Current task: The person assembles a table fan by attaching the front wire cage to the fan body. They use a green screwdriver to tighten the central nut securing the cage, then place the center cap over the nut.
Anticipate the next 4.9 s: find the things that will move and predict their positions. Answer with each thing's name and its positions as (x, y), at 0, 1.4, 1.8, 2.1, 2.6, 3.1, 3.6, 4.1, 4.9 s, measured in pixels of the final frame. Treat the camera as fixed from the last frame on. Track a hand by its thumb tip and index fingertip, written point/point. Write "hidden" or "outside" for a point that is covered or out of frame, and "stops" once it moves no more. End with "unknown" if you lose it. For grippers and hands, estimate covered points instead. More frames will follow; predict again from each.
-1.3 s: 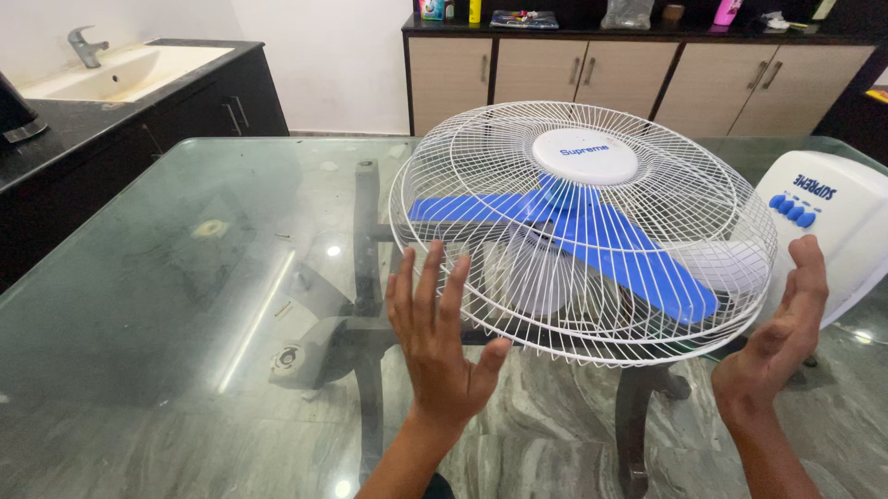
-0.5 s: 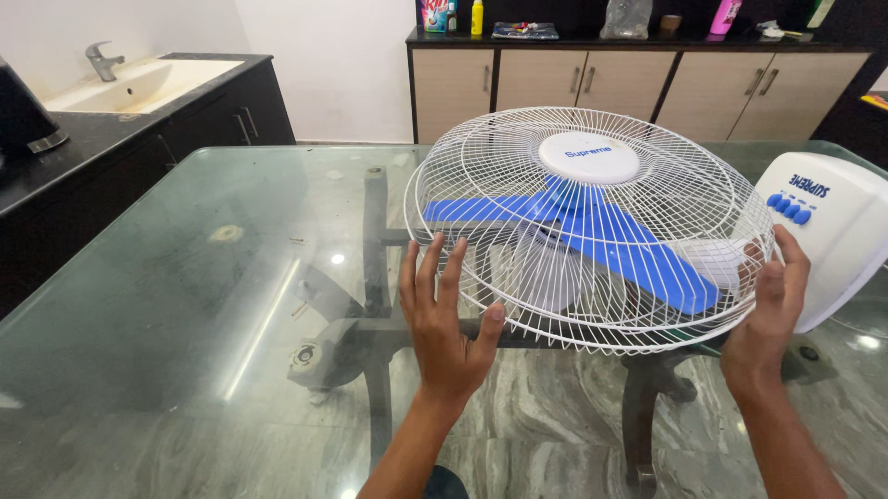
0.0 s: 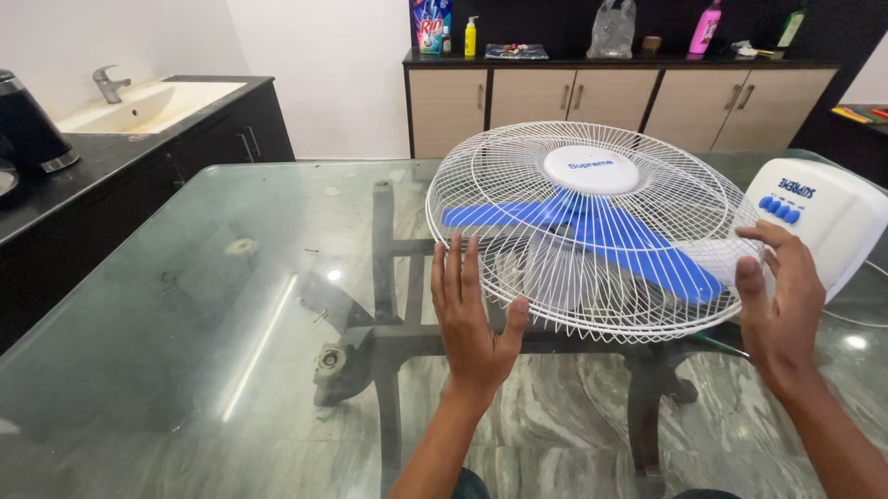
white front wire cage: (594, 219) (533, 222) (468, 191) (370, 174) (308, 257) (311, 279) (306, 295) (300, 302) (311, 318)
table fan with blue blades: (642, 251) (642, 251) (642, 251) (642, 251) (642, 251) (619, 258) (618, 256) (612, 254) (592, 237)
left hand: (526, 297)/(472, 241) (466, 290)/(450, 258) (368, 287)/(359, 260) (323, 303)/(306, 278) (286, 355)/(294, 341) (302, 366)/(300, 359) (303, 368)/(306, 363) (293, 361)/(252, 405) (415, 356)/(411, 357)
right hand: (748, 266)/(748, 243) (668, 200)/(695, 160) (589, 165)/(625, 116) (649, 206)/(670, 176) (764, 268)/(769, 258) (740, 292)/(749, 279) (733, 308)/(746, 292) (722, 317)/(741, 299) (637, 353)/(658, 325)

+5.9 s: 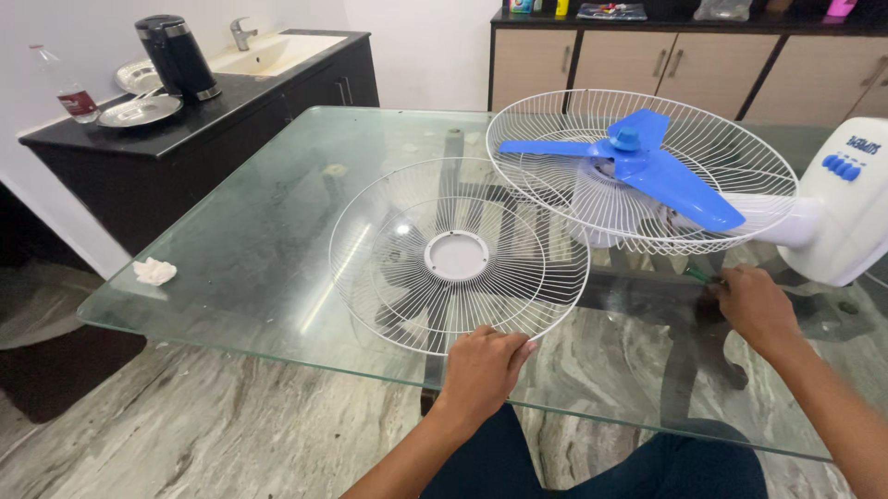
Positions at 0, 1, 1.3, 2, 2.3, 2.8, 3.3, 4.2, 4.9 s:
green screwdriver: (701, 276) (475, 230) (458, 219) (468, 213) (470, 214) (463, 217) (457, 219) (452, 221) (459, 220)
left hand: (535, 345)/(522, 354) (461, 301)/(438, 248) (437, 302)/(437, 247) (442, 292)/(437, 246) (440, 290)/(437, 248) (440, 292)/(429, 232) (438, 291)/(427, 236) stops
right hand: (716, 288)/(723, 284) (498, 267)/(496, 251) (473, 238)/(478, 231) (484, 240)/(487, 236) (482, 244)/(487, 238) (472, 250)/(477, 243) (470, 251)/(471, 246) (456, 244)/(471, 238) (472, 248)/(472, 242)

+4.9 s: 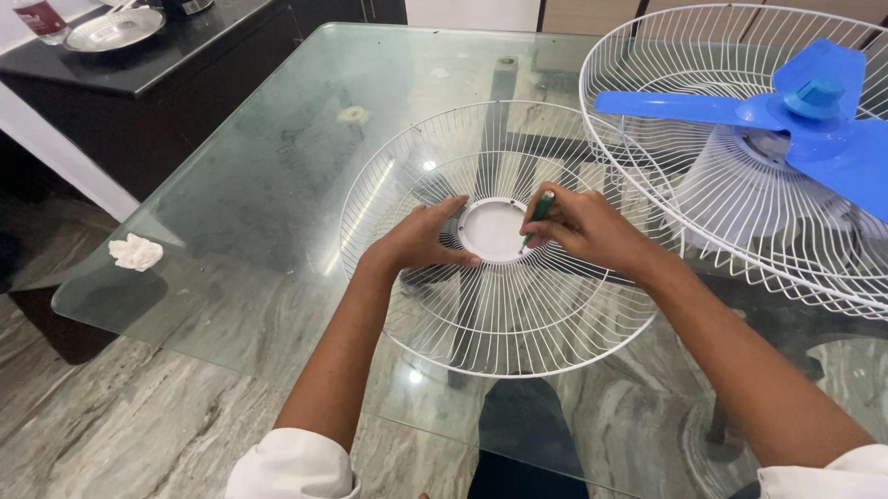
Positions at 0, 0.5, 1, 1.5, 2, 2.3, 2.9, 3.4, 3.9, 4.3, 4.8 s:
white front wire cage: (499, 233) (501, 232) (499, 231) (495, 228) (453, 223) (439, 211) (450, 206) (429, 209) stops
table fan with blue blades: (784, 152) (784, 152) (784, 152) (784, 152) (784, 152) (784, 152) (784, 152) (784, 152) (841, 155) (869, 173) outside
green screwdriver: (537, 219) (529, 218) (522, 214) (519, 243) (841, 337) outside outside outside outside outside outside
left hand: (475, 273)/(462, 201) (475, 273)/(464, 199) (475, 272)/(463, 200) (476, 267)/(461, 198) (437, 257)/(420, 196) (424, 246)/(402, 202) (462, 263)/(460, 223) (528, 194)/(474, 192) (674, 193)/(643, 156) (683, 249)/(645, 197) (733, 237)/(696, 194)
right hand: (531, 229)/(531, 220) (518, 232)/(530, 224) (507, 228)/(528, 219) (510, 259)/(521, 240) (782, 335)/(817, 317) outside outside outside outside outside outside

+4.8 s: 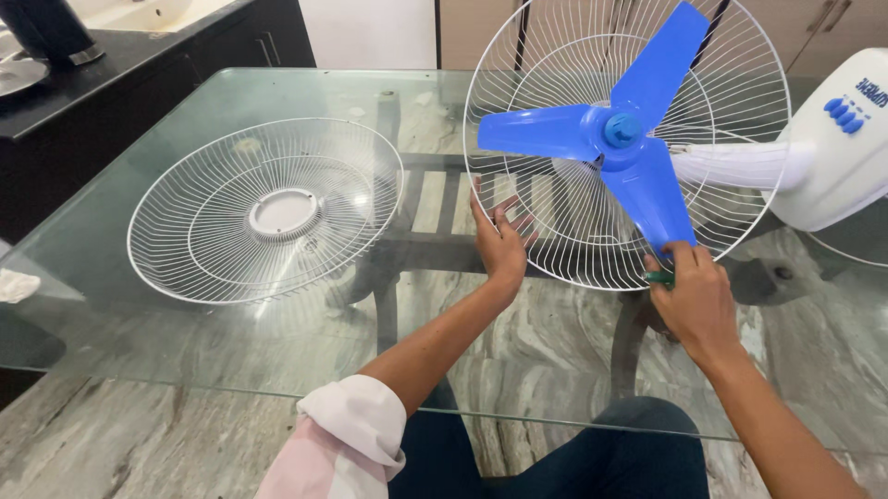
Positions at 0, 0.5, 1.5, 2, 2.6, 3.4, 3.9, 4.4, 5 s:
white front wire cage: (277, 212) (277, 212) (315, 254) (352, 258) (362, 255) (360, 257) (334, 261) stops
table fan with blue blades: (659, 150) (668, 146) (570, 127) stops
green screwdriver: (658, 279) (661, 278) (459, 245) (400, 253) (389, 242) (376, 235) (376, 245) (360, 249) (353, 242)
left hand: (500, 208)/(474, 180) (518, 200)/(478, 173) (450, 362)/(432, 305) (362, 283)/(379, 265) (372, 299)/(375, 260) (371, 301)/(375, 263) (348, 250)/(359, 209) (356, 231)/(362, 222) (366, 226)/(346, 217)
right hand: (649, 261)/(668, 249) (659, 261)/(669, 250) (431, 226)/(437, 222) (379, 263)/(379, 252) (374, 239)/(381, 246) (361, 241)/(372, 247) (371, 257)/(375, 265) (367, 259)/(373, 244) (357, 248)/(355, 206)

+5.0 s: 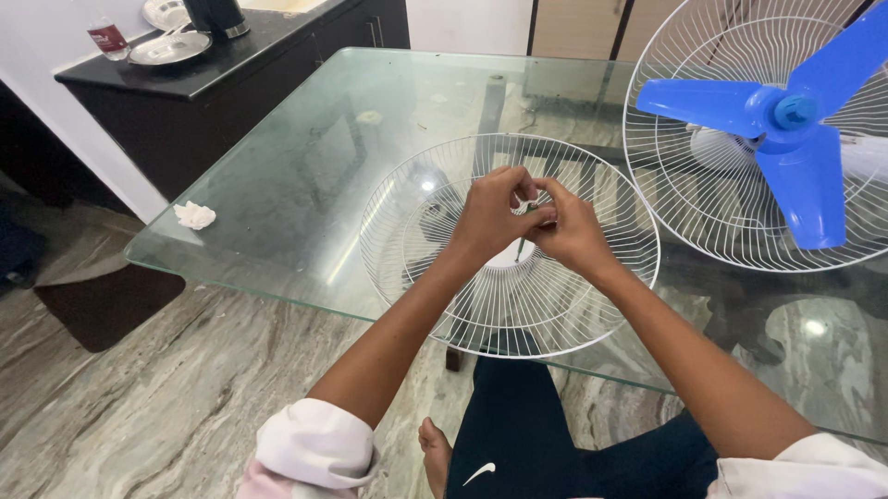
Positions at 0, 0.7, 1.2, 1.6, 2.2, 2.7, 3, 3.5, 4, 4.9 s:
white front wire cage: (506, 244) (506, 244) (506, 244) (506, 244) (504, 242) (498, 241) (494, 240) (494, 237) (493, 237) (478, 232)
green screwdriver: (526, 226) (523, 230) (524, 225) (533, 227) (536, 255) (639, 238) (686, 267) (659, 286) (673, 288) (702, 243)
left hand: (551, 213)/(529, 201) (553, 223)/(506, 216) (518, 214)/(535, 204) (508, 215)/(498, 209) (505, 265)/(492, 260) (495, 266)/(483, 260) (486, 262)/(477, 262) (485, 257)/(472, 260) (487, 261)/(478, 257) (455, 248)/(441, 208)
right hand: (524, 233)/(527, 189) (520, 235)/(533, 224) (527, 236)/(518, 226) (533, 247)/(527, 241) (520, 266)/(518, 257) (618, 224)/(621, 213) (674, 245)/(684, 234) (652, 287)/(648, 268) (656, 289)/(658, 275) (682, 237)/(676, 235)

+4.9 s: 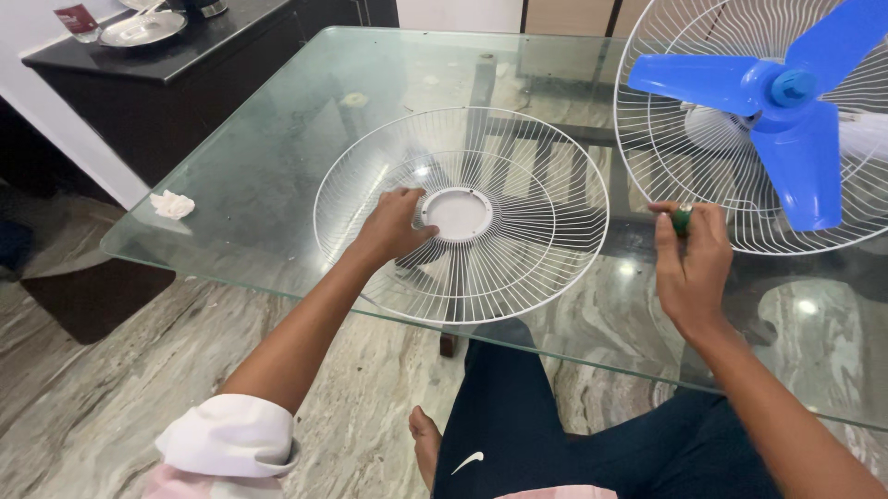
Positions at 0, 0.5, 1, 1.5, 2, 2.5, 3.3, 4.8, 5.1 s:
green screwdriver: (681, 220) (491, 188) (454, 186) (453, 184) (429, 171) (434, 170) (422, 179) stops
left hand: (435, 232)/(421, 191) (440, 242)/(418, 219) (440, 242)/(421, 220) (442, 237)/(420, 211) (444, 236)/(423, 210) (446, 238)/(424, 209) (411, 163)/(419, 149) (429, 150)/(421, 148) (430, 149)/(419, 149)
right hand: (661, 215)/(656, 213) (477, 189)/(481, 191) (444, 186)/(446, 188) (439, 181)/(444, 185) (413, 176)/(432, 180) (426, 183)/(433, 172) (428, 189)/(423, 185) (432, 185)/(426, 186) (419, 195)/(426, 178)

